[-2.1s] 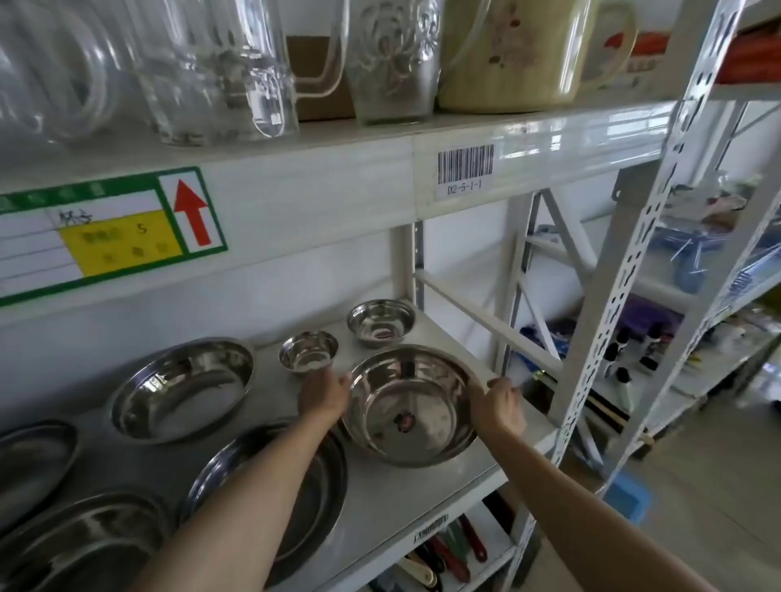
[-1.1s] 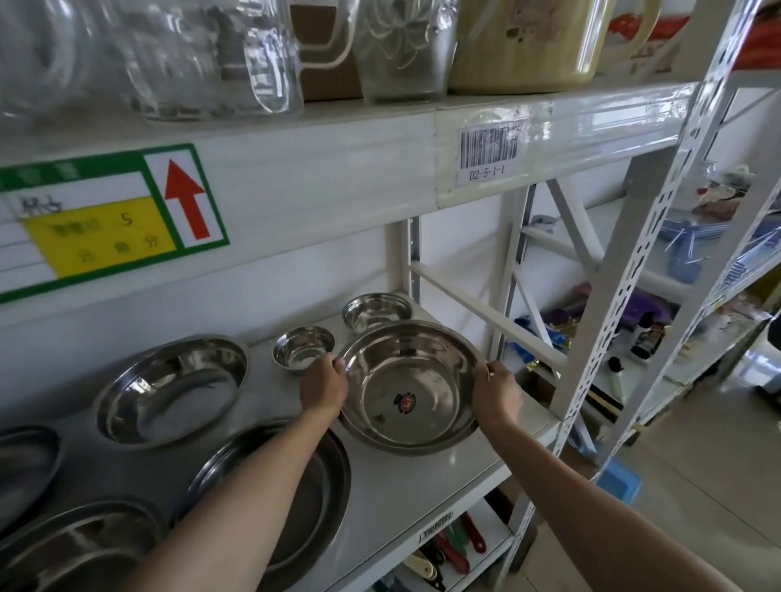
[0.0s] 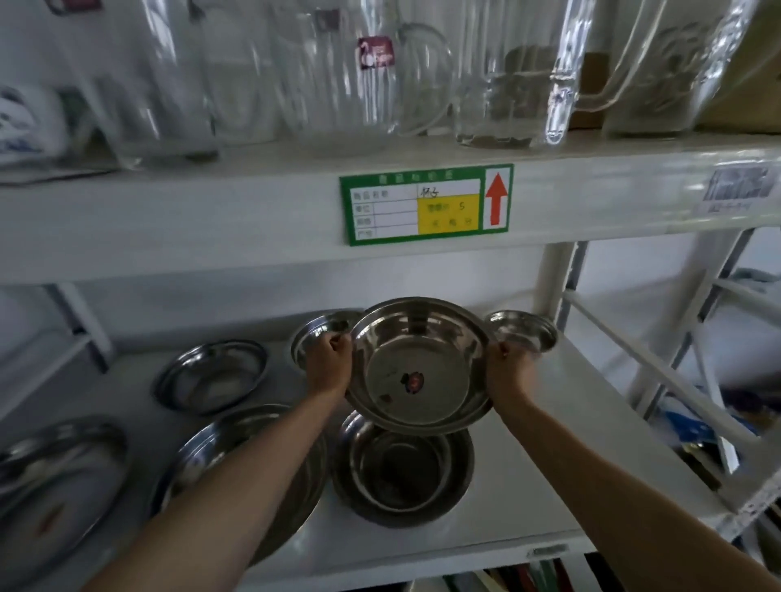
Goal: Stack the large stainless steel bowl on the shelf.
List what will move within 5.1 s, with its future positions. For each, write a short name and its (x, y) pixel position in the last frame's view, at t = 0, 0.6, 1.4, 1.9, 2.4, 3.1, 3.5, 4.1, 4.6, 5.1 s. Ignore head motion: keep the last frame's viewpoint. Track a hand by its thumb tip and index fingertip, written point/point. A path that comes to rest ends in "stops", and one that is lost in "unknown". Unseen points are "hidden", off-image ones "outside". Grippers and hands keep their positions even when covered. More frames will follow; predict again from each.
large steel bowl with red and black sticker: (419, 365) (281, 396) (241, 472) (252, 481) (272, 487) stops
medium shiny steel bowl: (322, 338) (322, 338) (322, 338) (322, 338) (322, 338) (322, 338) (342, 347) (341, 342) (313, 321) (258, 340)
left hand: (345, 335)/(345, 343) (184, 389)/(185, 391) (133, 491)/(133, 495) (147, 499)/(141, 499) (198, 429)/(195, 428) (294, 359)/(285, 371) (299, 355)/(289, 369) (303, 355)/(300, 367) (263, 340)/(266, 340) (194, 379)/(197, 371)
right hand: (495, 341)/(483, 356) (351, 350)/(348, 360) (308, 410)/(311, 420) (315, 412)/(319, 415) (335, 378)/(344, 382) (398, 347)/(407, 356) (390, 352)/(394, 366) (389, 353)/(388, 362) (372, 337)/(365, 343) (334, 322)/(335, 349)

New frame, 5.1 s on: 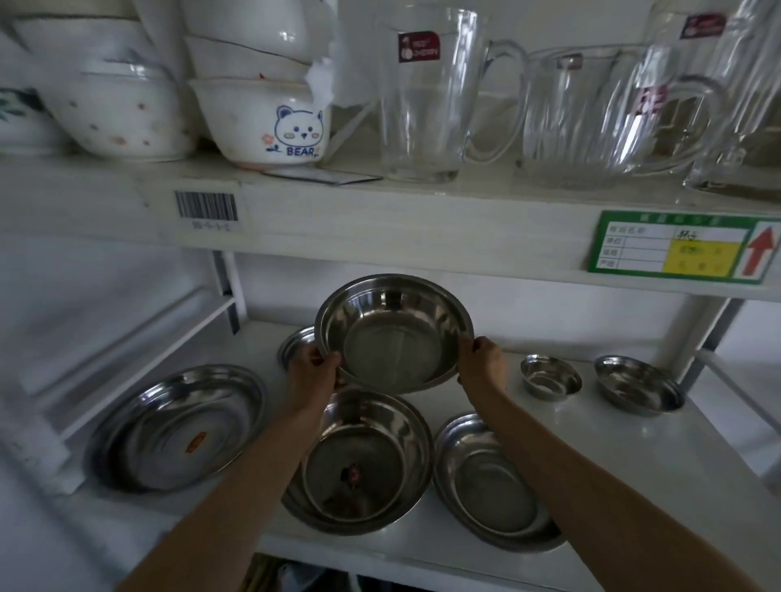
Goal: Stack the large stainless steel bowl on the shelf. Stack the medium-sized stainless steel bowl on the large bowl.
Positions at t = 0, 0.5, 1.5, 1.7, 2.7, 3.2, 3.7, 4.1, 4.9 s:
medium shiny steel bowl: (394, 333) (353, 422) (356, 454) stops
shallow steel bowl with white label: (299, 348) (299, 348) (299, 348) (299, 348) (299, 348) (299, 348) (326, 351) (327, 353) (340, 328)
left hand: (336, 355)/(340, 348) (287, 446)/(285, 453) (300, 482)/(275, 478) (301, 490)/(275, 478) (287, 406)/(278, 397) (294, 363)/(292, 382) (289, 359)/(293, 379) (293, 365)/(293, 381) (305, 346)/(310, 356)
right hand: (462, 331)/(457, 357) (428, 414)/(430, 432) (422, 445)/(438, 440) (422, 447)/(438, 440) (397, 384)/(416, 383) (383, 346)/(392, 362) (369, 349)/(373, 370) (364, 353)/(370, 373) (385, 335)/(378, 351)

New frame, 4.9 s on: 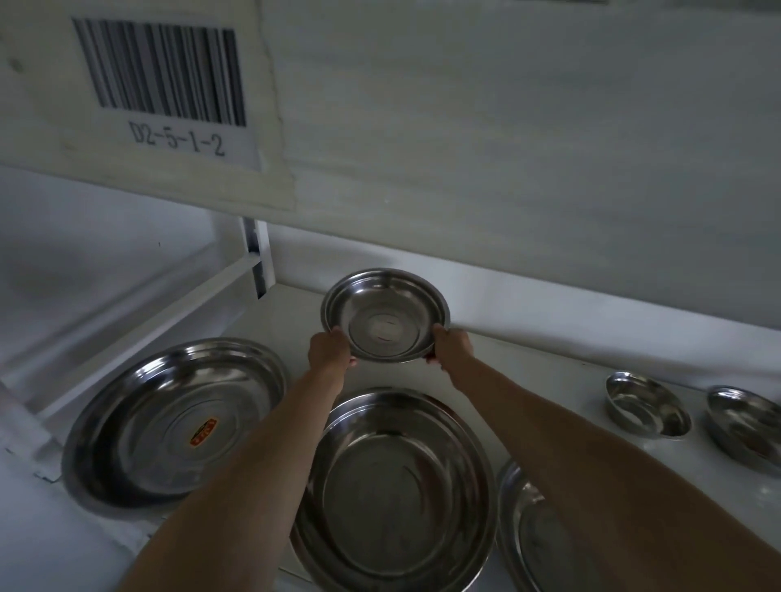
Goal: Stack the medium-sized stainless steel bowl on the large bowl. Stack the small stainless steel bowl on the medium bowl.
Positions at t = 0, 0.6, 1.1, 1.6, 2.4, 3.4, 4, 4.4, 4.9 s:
shallow steel bowl with white label: (386, 315) (461, 318) (580, 404) (641, 541) (622, 573) (609, 568) (641, 566) stops
left hand: (338, 330)/(343, 341) (402, 329)/(419, 345) (508, 415)/(523, 434) (580, 565)/(572, 571) (553, 588)/(530, 587) (540, 581)/outside (706, 554)/(710, 585) outside outside/(761, 477)
right hand: (438, 327)/(429, 346) (530, 332)/(508, 363) (664, 427)/(645, 465) (734, 555)/outside outside outside outside outside outside

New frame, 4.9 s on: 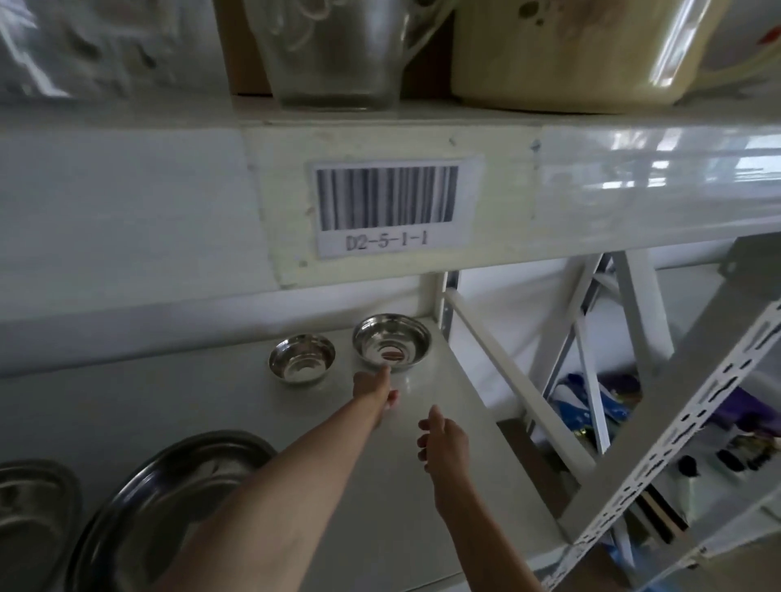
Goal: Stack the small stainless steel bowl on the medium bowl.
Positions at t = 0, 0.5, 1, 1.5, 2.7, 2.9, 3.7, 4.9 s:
small steel bowl with red sticker: (392, 342) (390, 343) (387, 351) (332, 366) (164, 388) (168, 392) (279, 396) (361, 471)
tiny steel bowl: (301, 359) (301, 359) (301, 359) (301, 359) (301, 359) (305, 361) (372, 370) (473, 453)
left hand: (388, 363)/(385, 378) (389, 363)/(378, 368) (374, 377)/(379, 379) (317, 401)/(320, 399) (152, 432)/(151, 430) (157, 435)/(158, 429) (263, 438)/(273, 437) (353, 521)/(344, 517)
right hand: (438, 408)/(418, 424) (445, 417)/(425, 435) (443, 405)/(424, 423) (388, 380)/(374, 400) (305, 369)/(313, 379) (312, 377)/(320, 380) (374, 389)/(378, 392) (504, 479)/(495, 477)

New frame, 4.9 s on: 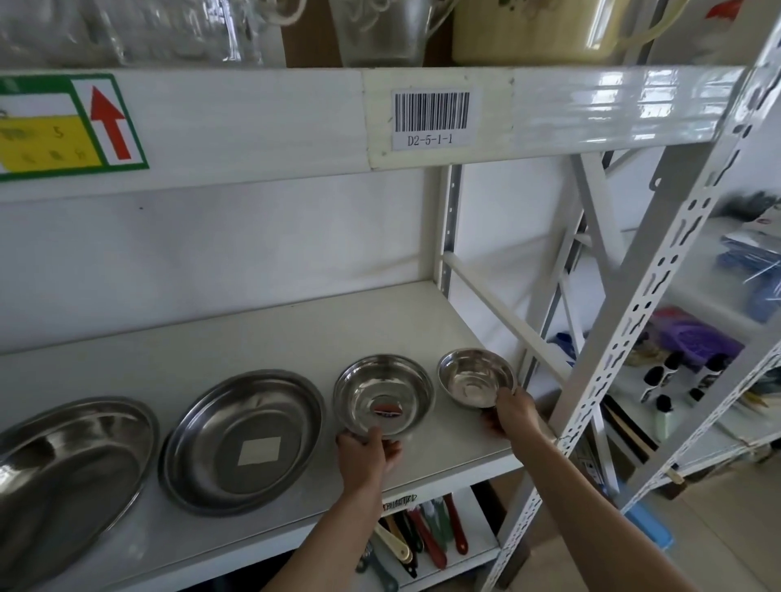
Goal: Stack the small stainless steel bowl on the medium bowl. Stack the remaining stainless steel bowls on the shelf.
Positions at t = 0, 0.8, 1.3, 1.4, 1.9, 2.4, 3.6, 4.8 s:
medium shiny steel bowl: (61, 494) (61, 494) (61, 494) (61, 494) (61, 494) (61, 494) outside outside
left hand: (381, 428)/(373, 429) (375, 397)/(388, 424) (265, 382)/(291, 404) (232, 380)/(263, 406) (18, 468)/(46, 478) outside outside outside
right hand: (503, 392)/(495, 394) (498, 354)/(505, 367) (365, 329)/(367, 344) (334, 330)/(337, 343) (160, 366)/(178, 383) (99, 387)/(129, 406) (62, 382)/(81, 395) outside

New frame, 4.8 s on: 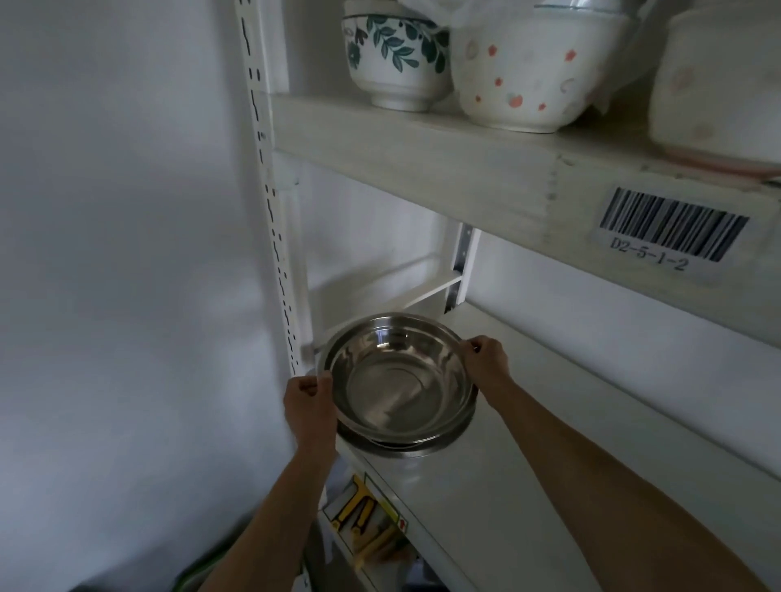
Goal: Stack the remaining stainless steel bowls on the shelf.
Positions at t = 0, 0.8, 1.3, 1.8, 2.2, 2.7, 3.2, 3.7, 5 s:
medium shiny steel bowl: (398, 378) (395, 393) (396, 392) (405, 399) (446, 423) (513, 475) (525, 504) (537, 515) (537, 515)
wide steel dish with orange sticker: (400, 447) (400, 447) (400, 447) (404, 458) (445, 495) (514, 570) outside outside outside
left hand: (325, 375)/(322, 381) (328, 387)/(321, 393) (330, 385)/(317, 391) (342, 384)/(340, 397) (379, 393)/(374, 406) (438, 419)/(433, 427) (450, 430)/(440, 439) (483, 415)/(466, 399) outside
right hand: (464, 343)/(462, 347) (460, 364)/(464, 373) (455, 361)/(471, 367) (470, 375)/(476, 390) (521, 410)/(523, 427) (609, 492)/(606, 506) (631, 536)/(629, 549) (650, 514)/(671, 507) outside

